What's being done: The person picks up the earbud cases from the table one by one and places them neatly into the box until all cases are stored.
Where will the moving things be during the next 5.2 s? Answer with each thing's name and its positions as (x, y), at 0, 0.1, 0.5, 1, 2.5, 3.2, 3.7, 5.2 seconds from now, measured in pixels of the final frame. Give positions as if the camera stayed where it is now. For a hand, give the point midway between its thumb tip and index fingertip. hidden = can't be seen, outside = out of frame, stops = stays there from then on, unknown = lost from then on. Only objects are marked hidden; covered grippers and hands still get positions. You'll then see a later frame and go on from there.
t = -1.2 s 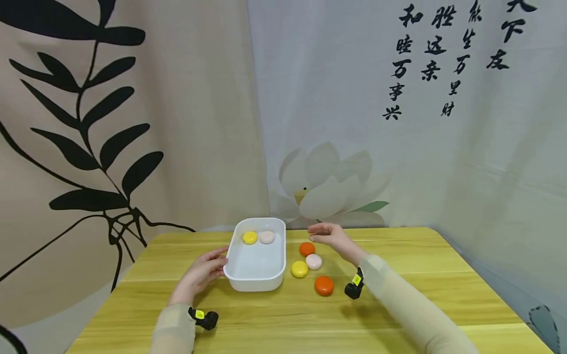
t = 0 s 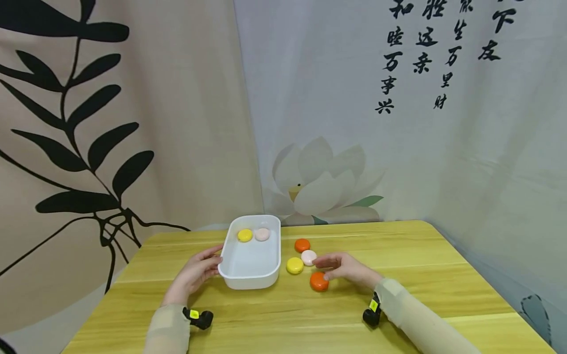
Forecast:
round orange earbud case: (319, 282) (319, 282) (319, 282) (319, 282) (319, 281) (319, 280) (318, 273) (308, 250)
right hand: (313, 268) (313, 270) (312, 273) (312, 279) (311, 281) (311, 277) (310, 272) (300, 250)

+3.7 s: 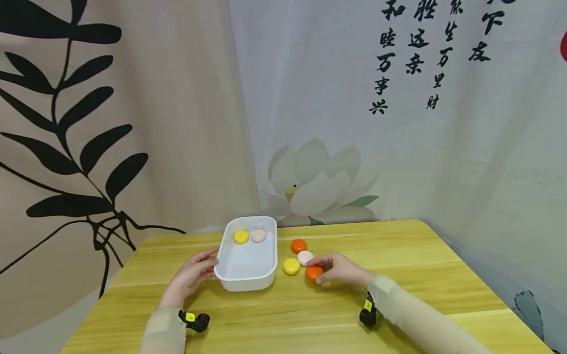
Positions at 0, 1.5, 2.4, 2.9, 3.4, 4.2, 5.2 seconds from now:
round orange earbud case: (315, 273) (304, 250) (296, 238) (292, 233) (288, 234) (281, 223) (268, 220)
right hand: (306, 273) (296, 250) (289, 239) (284, 234) (280, 234) (273, 224) (260, 220)

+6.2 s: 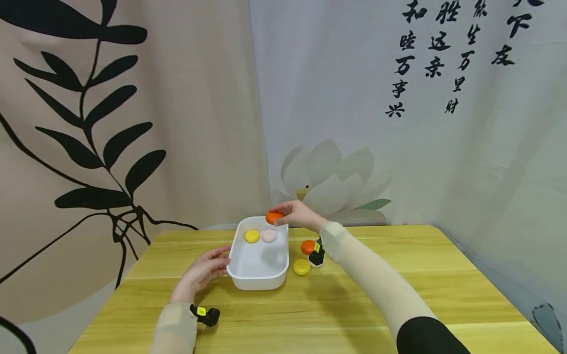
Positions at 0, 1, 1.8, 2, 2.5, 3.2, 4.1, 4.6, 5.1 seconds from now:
round orange earbud case: (275, 217) (266, 217) (263, 217) (261, 217) (257, 218) (254, 220) (251, 228) (251, 231) (250, 232)
right hand: (266, 218) (258, 217) (254, 217) (254, 217) (249, 218) (247, 221) (242, 227) (242, 231) (242, 232)

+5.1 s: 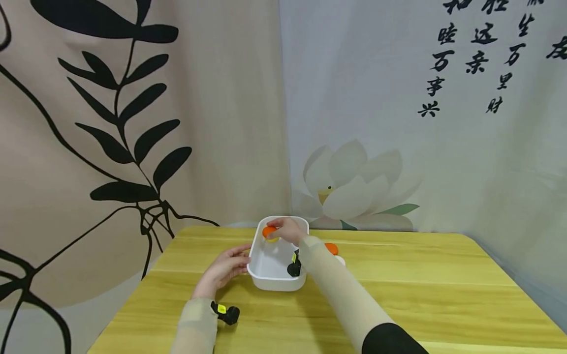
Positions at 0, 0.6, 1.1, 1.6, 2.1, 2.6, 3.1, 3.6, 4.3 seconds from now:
round orange earbud case: (270, 232) (271, 234) (270, 235) (271, 248) stops
right hand: (262, 231) (262, 233) (262, 235) (263, 237) (262, 237) (265, 222) (290, 213) (316, 230) (329, 253)

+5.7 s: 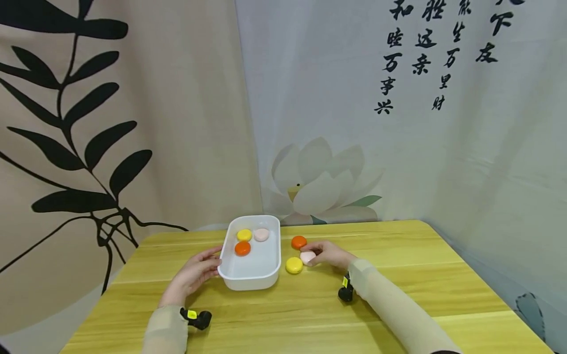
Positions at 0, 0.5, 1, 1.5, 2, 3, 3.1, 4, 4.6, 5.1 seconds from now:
round pale pink earbud case: (308, 258) (308, 258) (309, 257) (310, 254) (310, 248) (311, 233) (310, 231) (309, 224) (310, 220) (309, 218)
right hand: (299, 257) (298, 257) (298, 257) (299, 253) (300, 248) (301, 232) (301, 230) (300, 223) (301, 219) (300, 217)

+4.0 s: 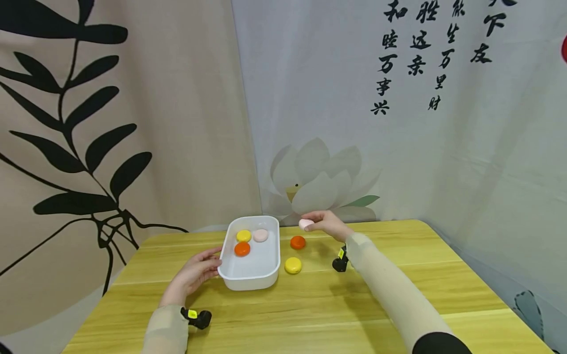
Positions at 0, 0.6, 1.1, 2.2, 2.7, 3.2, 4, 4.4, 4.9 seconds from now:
round pale pink earbud case: (307, 224) (308, 221) (306, 218) (303, 212) (297, 212) (289, 213) (279, 210) (275, 210) (269, 209)
right hand: (298, 223) (299, 219) (299, 217) (295, 210) (289, 211) (281, 211) (271, 209) (267, 209) (261, 209)

